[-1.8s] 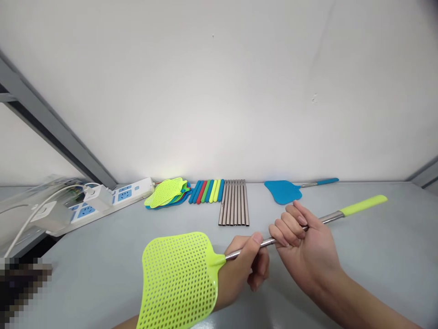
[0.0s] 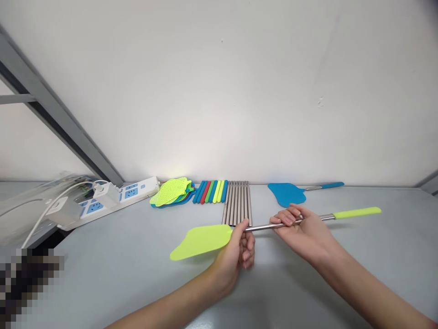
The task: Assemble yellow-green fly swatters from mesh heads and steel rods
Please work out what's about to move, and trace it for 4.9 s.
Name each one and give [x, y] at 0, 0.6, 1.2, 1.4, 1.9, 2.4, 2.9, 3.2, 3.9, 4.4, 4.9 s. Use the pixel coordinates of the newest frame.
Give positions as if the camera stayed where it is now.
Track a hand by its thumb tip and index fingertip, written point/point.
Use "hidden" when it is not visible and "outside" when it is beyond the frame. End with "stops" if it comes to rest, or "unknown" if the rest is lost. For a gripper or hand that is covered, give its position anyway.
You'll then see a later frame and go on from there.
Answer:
yellow-green fly swatter with steel rod: [268, 227] [255, 225] [258, 236] [259, 240] [262, 241] [263, 247] [261, 246] [256, 237] [257, 231] [259, 232] [255, 231]
left hand: [249, 223]/[250, 250] [229, 221]/[241, 245] [246, 231]/[241, 259] [246, 231]/[241, 257] [250, 235]/[244, 259] [252, 237]/[247, 264] [252, 236]/[252, 269] [248, 227]/[244, 255] [234, 221]/[239, 241] [238, 224]/[241, 254] unknown
right hand: [287, 207]/[299, 218] [283, 208]/[293, 207] [287, 214]/[299, 222] [289, 213]/[298, 225] [292, 214]/[298, 230] [291, 219]/[296, 238] [280, 217]/[292, 227] [282, 215]/[293, 223] stops

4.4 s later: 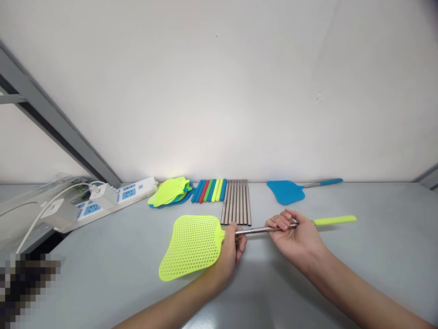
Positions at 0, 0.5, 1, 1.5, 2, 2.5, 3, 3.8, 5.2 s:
yellow-green fly swatter with steel rod: [257, 230] [254, 229] [255, 236] [275, 210] [289, 201] [290, 205] [290, 206] [296, 209] [300, 216]
right hand: [284, 211]/[294, 221] [284, 212]/[292, 220] [283, 218]/[293, 233] [301, 203]/[313, 211] [316, 193]/[330, 197] [318, 190]/[334, 197] [322, 182]/[335, 199] [334, 174]/[341, 201] [335, 177]/[341, 207]

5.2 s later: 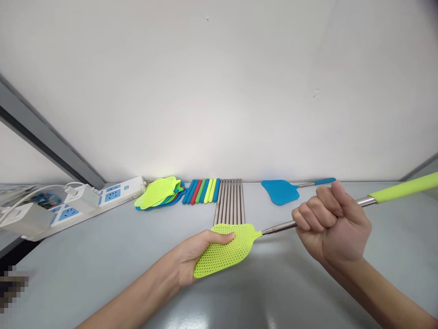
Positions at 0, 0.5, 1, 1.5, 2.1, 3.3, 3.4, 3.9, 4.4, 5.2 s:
yellow-green fly swatter with steel rod: [294, 223] [294, 221] [284, 209] [278, 213] [273, 213] [276, 223] [276, 222] [275, 214] [274, 213] [275, 217]
left hand: [235, 237]/[244, 240] [235, 234]/[246, 235] [225, 214]/[237, 211] [223, 214]/[229, 209] [224, 214]/[229, 207] [227, 225]/[231, 217] [227, 225]/[231, 216] [225, 223]/[229, 216] [225, 227]/[227, 216] [224, 236]/[222, 227]
right hand: [330, 184]/[335, 214] [328, 184]/[334, 215] [305, 191]/[319, 199] [294, 205]/[303, 204] [291, 207]/[303, 208] [297, 205]/[308, 214] [295, 207]/[307, 213] [302, 193]/[306, 192] [338, 185]/[339, 189] [343, 177]/[342, 193]

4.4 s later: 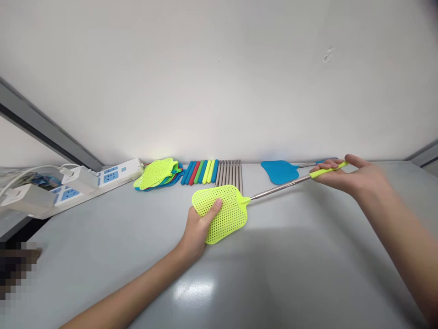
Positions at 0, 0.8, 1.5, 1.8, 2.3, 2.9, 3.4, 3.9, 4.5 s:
yellow-green fly swatter with steel rod: [272, 191] [273, 194] [265, 200] [266, 201] [267, 203] [263, 203] stops
left hand: [221, 204]/[224, 194] [220, 212]/[220, 205] [224, 214]/[226, 206] stops
right hand: [343, 161]/[344, 165] [351, 151]/[346, 168] [324, 172]/[323, 167] [323, 175]/[327, 169] [322, 174]/[330, 177] [308, 177]/[316, 182] [313, 181]/[313, 174] [312, 175]/[321, 179] [312, 176]/[321, 179]

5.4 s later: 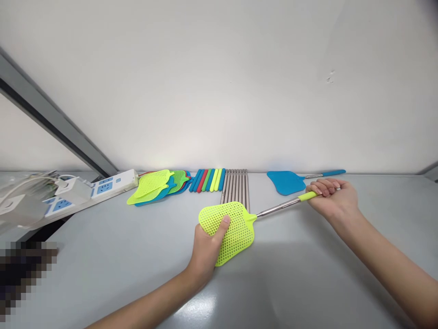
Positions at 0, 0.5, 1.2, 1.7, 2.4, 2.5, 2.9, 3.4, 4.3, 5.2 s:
right hand: [331, 186]/[338, 190] [324, 186]/[332, 191] [326, 188]/[325, 182] [320, 180]/[316, 179] [319, 180]/[317, 177] [318, 181]/[317, 177] [320, 187]/[327, 190] [309, 197]/[315, 200] [311, 192]/[321, 195] [317, 191]/[323, 200]

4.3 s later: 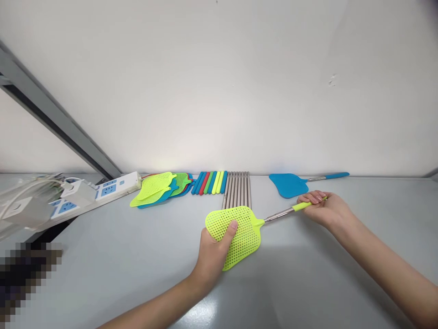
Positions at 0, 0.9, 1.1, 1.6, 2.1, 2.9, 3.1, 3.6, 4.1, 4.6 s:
right hand: [315, 194]/[325, 198] [321, 194]/[328, 203] [320, 194]/[327, 204] [315, 192]/[320, 196] [315, 194]/[323, 195] [325, 198]/[329, 203] [325, 198]/[330, 203] [323, 197]/[330, 202] [320, 196]/[327, 203] [317, 196]/[326, 201]

